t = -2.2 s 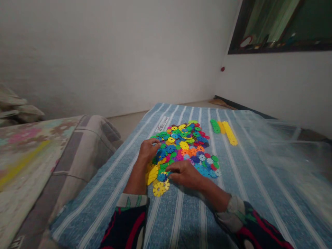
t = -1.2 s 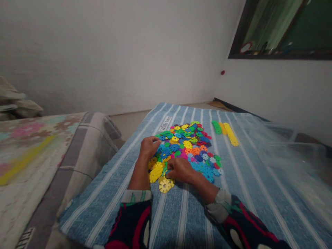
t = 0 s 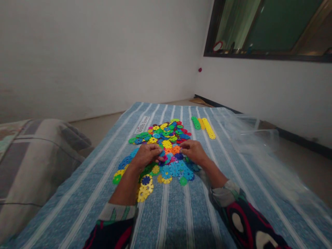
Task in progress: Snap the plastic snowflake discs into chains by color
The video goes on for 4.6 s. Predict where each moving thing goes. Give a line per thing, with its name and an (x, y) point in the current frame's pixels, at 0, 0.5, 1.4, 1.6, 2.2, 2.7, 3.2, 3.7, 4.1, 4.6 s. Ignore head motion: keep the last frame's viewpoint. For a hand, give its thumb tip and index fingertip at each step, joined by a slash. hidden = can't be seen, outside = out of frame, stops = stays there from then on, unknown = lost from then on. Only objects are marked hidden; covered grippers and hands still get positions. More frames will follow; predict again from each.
small light blue snowflake disc: (162, 153) (161, 152) (160, 151) (159, 150) (159, 150) (154, 149) (154, 149) (156, 150) stops
left hand: (166, 151)/(161, 152) (163, 150)/(160, 152) (161, 150)/(159, 149) (160, 149)/(158, 149) (160, 149)/(158, 150) (155, 146)/(153, 147) (154, 147)/(152, 147) (156, 148)/(154, 148) stops
right hand: (181, 151)/(178, 149) (188, 158)/(185, 155) (193, 151)/(189, 150) (193, 152)/(190, 151) (190, 164)/(186, 156) (176, 162)/(174, 160) (169, 172)/(166, 167) (165, 174)/(164, 168) (173, 161)/(170, 160) (172, 165)/(171, 164)

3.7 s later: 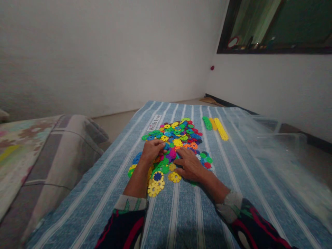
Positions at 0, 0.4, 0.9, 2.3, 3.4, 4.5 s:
small light blue snowflake disc: (167, 147) (167, 147) (168, 147) (181, 152) (175, 148) (175, 148)
left hand: (168, 145)/(165, 145) (169, 145)/(166, 146) (170, 145)/(167, 146) (183, 152)/(180, 151) (176, 148)/(174, 147) (177, 148)/(174, 148)
right hand: (176, 171)/(174, 165) (184, 159)/(181, 157) (182, 162)/(182, 162) (184, 149)/(182, 154) (176, 166)/(175, 163) (176, 164)/(176, 163)

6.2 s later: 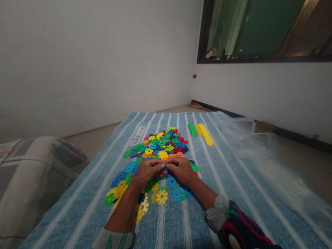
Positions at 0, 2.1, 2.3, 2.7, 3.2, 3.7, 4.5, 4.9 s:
small light blue snowflake disc: (165, 165) (185, 126) stops
left hand: (167, 166)/(166, 166) (185, 126)/(183, 124) (185, 127)/(183, 126) (185, 128)/(183, 126) (185, 127)/(183, 125) (176, 129)/(174, 130) (162, 143)/(164, 143) (161, 145)/(161, 145)
right hand: (168, 165)/(165, 166) (191, 144)/(191, 149) stops

